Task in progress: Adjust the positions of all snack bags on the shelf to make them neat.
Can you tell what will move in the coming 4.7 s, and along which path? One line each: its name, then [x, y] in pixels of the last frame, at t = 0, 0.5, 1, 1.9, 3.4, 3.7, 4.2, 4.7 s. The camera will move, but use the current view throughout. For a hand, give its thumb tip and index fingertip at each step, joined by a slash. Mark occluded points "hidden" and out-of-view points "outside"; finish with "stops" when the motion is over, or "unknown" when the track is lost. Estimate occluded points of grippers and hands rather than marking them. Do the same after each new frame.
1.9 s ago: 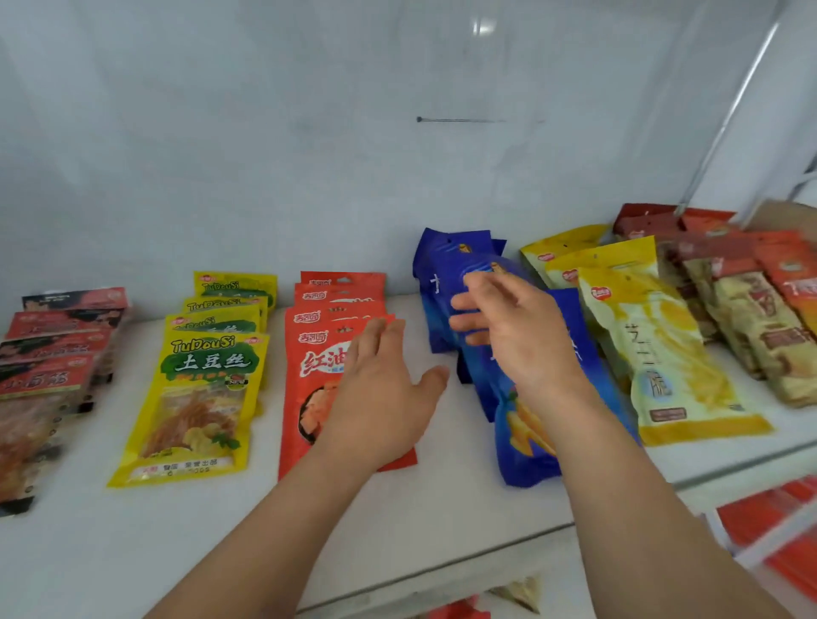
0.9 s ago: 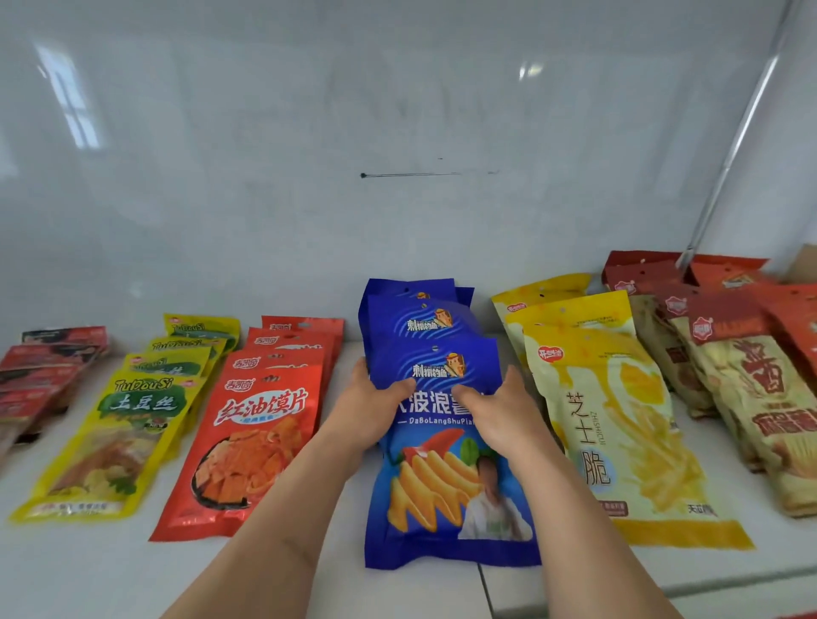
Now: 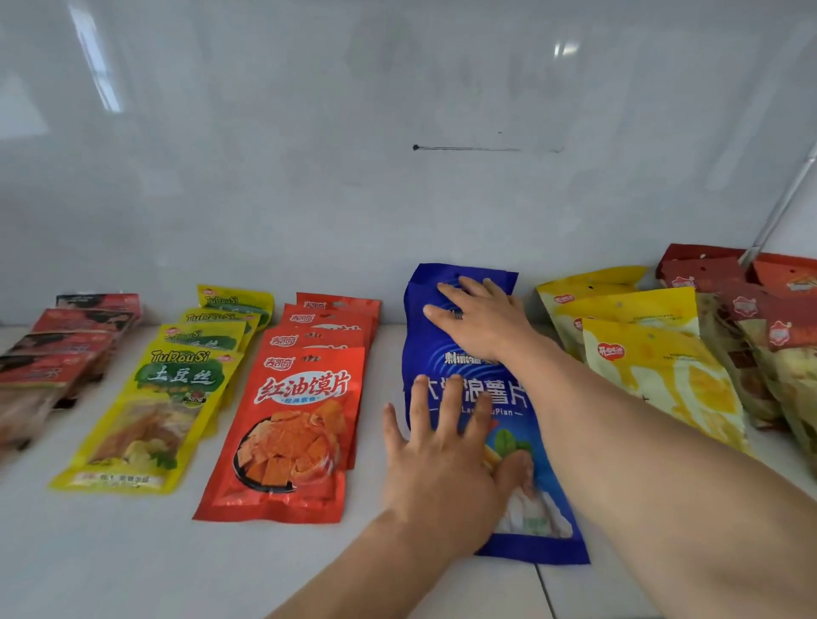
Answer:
blue wavy potato chip bag: [492, 440] [484, 435] [486, 436] [474, 439] stops
yellow cheese crisp bag: [664, 383] [664, 383] [664, 383] [664, 383] [674, 431] [676, 428] [662, 437] [667, 440]
left hand: [524, 445]/[487, 382] [517, 439]/[478, 379] [491, 402]/[434, 347] [460, 392]/[409, 349] [653, 384]/[622, 370] [638, 370]/[627, 358] [627, 380]/[601, 363] [618, 348]/[576, 327]
right hand: [427, 306]/[443, 281] [413, 314]/[434, 310] [486, 311]/[510, 300] [501, 344]/[528, 321] [686, 338]/[673, 350] [680, 332]/[684, 325] [650, 345]/[684, 327] [612, 310]/[620, 282]

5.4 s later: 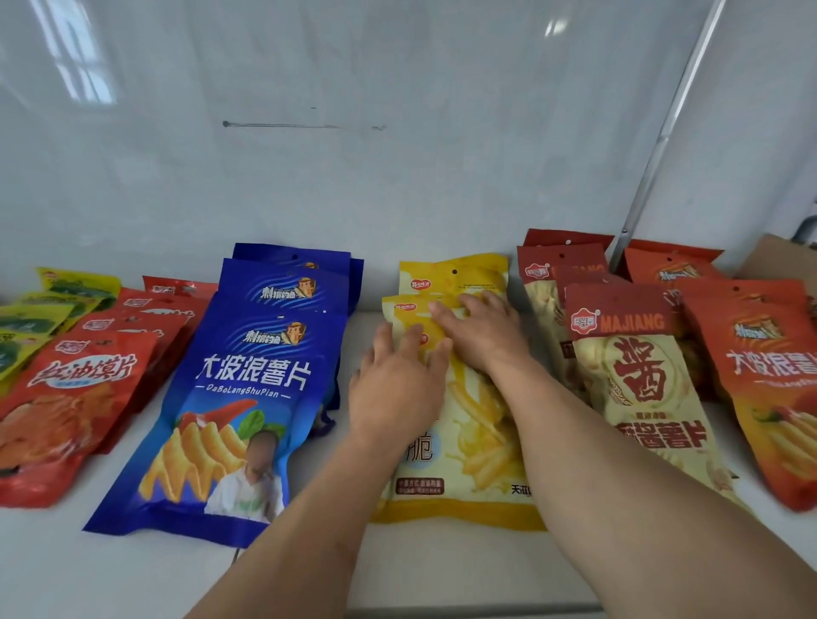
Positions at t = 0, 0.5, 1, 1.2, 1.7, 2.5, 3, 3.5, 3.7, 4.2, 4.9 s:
beige and red Majiang chip bag: [645, 402] [645, 402] [645, 402] [645, 402] [645, 402] [634, 408] [607, 405] [616, 409] [608, 402] stops
left hand: [439, 337]/[414, 315] [448, 354]/[414, 325] [441, 355]/[413, 322] [449, 355]/[420, 319] [462, 391]/[430, 351] [634, 384]/[557, 354] [612, 377]/[590, 372] [590, 335]/[602, 348] [573, 333]/[595, 340] [562, 338]/[551, 329] [683, 413]/[625, 374]
right hand: [432, 302]/[462, 294] [473, 293]/[489, 313] [454, 312]/[492, 305] [453, 314]/[477, 288] [451, 311]/[470, 296] [702, 353]/[693, 333] [663, 393]/[662, 381] [681, 310]/[656, 328] [664, 309]/[662, 310] [623, 330]/[621, 327] [604, 292]/[605, 264]

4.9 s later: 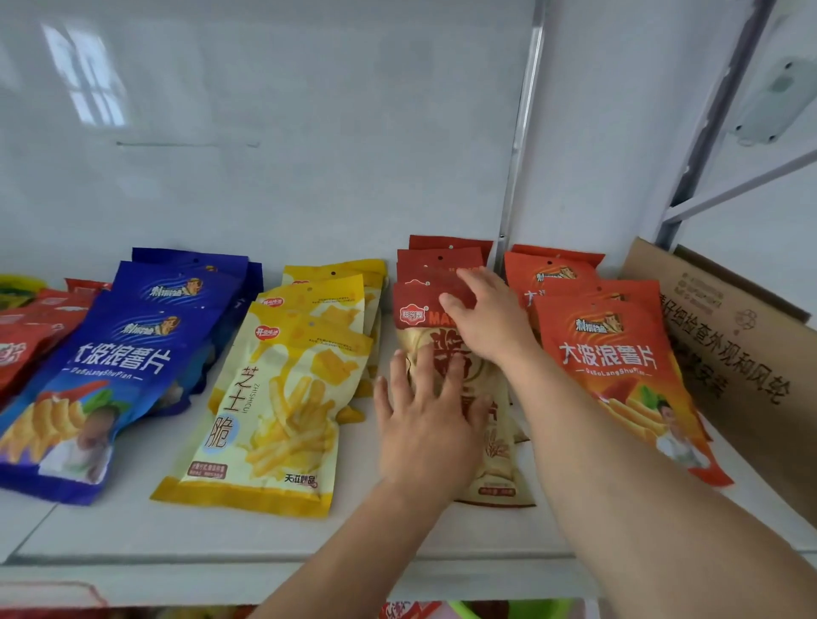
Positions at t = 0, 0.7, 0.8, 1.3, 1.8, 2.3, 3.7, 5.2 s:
beige and red Majiang chip bag: [457, 393] [452, 389] [450, 386] [449, 379] [451, 377] [450, 378] [447, 383] [445, 383]
orange wavy potato chip bag: [625, 380] [625, 380] [625, 380] [625, 380] [625, 380] [625, 380] [625, 380] [604, 390]
left hand: [481, 394]/[455, 362] [471, 380]/[450, 337] [469, 378]/[447, 336] [467, 370]/[423, 315] [460, 378]/[403, 332] [464, 338]/[402, 324] [455, 352]/[420, 317] [599, 338]/[549, 337]
right hand: [442, 289]/[458, 265] [422, 288]/[436, 276] [421, 287]/[435, 277] [488, 305]/[486, 312] [486, 322]/[458, 344] [455, 301]/[472, 311] [443, 290]/[480, 277] [628, 345]/[641, 351]

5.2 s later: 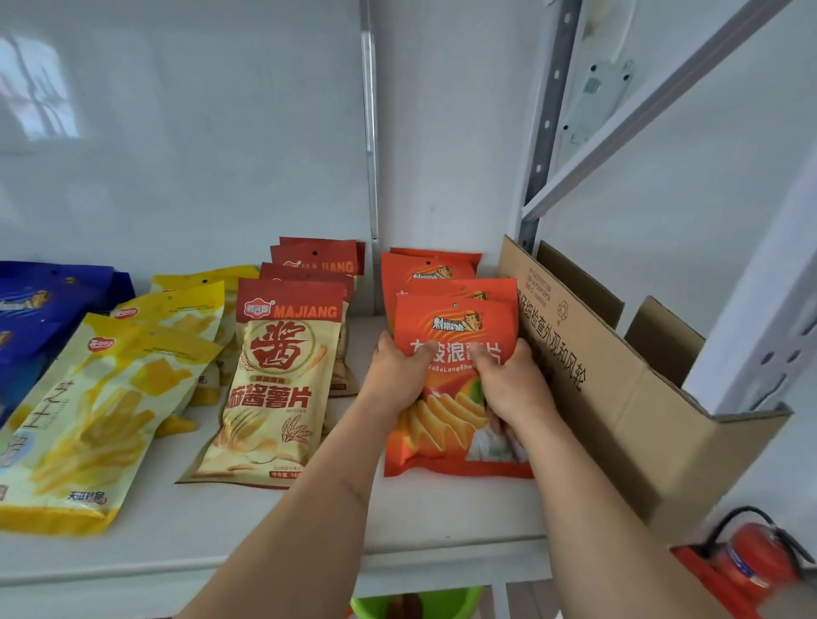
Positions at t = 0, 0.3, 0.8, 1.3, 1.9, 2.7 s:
orange wavy potato chip bag: [456, 385] [445, 377] [442, 375] stops
left hand: [438, 334]/[405, 335] [418, 331]/[399, 332] [416, 326]/[370, 307] [480, 401]/[455, 355] [471, 395]/[448, 352] [470, 391]/[447, 353]
right hand: [471, 339]/[499, 345] [458, 334]/[467, 336] [458, 326]/[474, 321] [431, 278]/[461, 262] [415, 298]/[441, 274] [411, 304]/[440, 288]

